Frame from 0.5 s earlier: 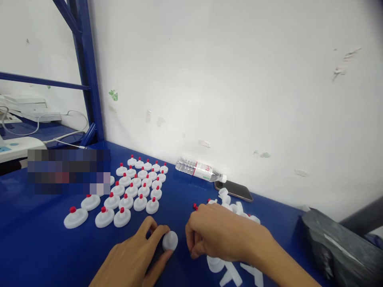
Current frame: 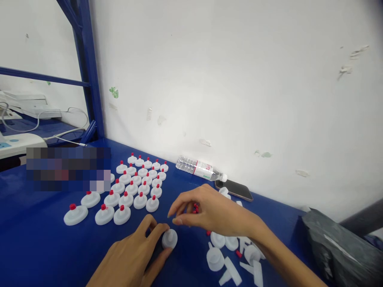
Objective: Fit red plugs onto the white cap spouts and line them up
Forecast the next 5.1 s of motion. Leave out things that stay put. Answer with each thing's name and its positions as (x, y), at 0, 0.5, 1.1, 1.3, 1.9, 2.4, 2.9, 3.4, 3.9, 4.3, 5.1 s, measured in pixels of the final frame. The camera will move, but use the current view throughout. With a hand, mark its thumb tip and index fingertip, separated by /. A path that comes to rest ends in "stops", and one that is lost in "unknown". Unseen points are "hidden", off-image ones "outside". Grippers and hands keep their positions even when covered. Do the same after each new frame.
white spouted cap: (170, 238) (168, 239) (166, 234) (161, 234) (151, 226) (136, 214) stops
small red plug: hidden hidden (167, 228) hidden hidden hidden hidden (135, 206) stops
white spouted cap: hidden hidden hidden hidden (213, 205) (221, 210) (217, 210) (179, 233) (165, 232) (161, 233) (159, 239)
left hand: (162, 241)/(169, 238) (161, 243)/(167, 239) (158, 235)/(162, 216) (159, 234)/(166, 225) (143, 223)/(150, 222) (130, 211)/(134, 208) unknown
right hand: (176, 224)/(170, 224) (172, 237)/(165, 238) (169, 228)/(165, 232) (168, 225)/(160, 229) (212, 200)/(212, 203) (226, 221)/(221, 218) (223, 212)/(219, 217) (187, 238)/(191, 244) (195, 214)/(195, 211) (191, 208)/(190, 213) (163, 231)/(157, 238)

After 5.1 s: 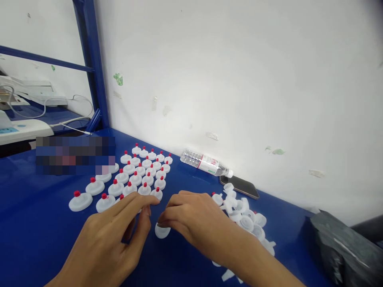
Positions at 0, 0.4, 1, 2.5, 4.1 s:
white spouted cap: (162, 230) (163, 219) (161, 219) (148, 208) (148, 208)
left hand: (148, 209)/(159, 200) (148, 210)/(159, 201) (152, 215)/(165, 214) (157, 242)/(170, 220) (165, 244)/(171, 235)
right hand: (166, 223)/(160, 229) (162, 213)/(153, 202) (160, 222)/(149, 194) (172, 245)/(171, 237) (177, 228)/(169, 229)

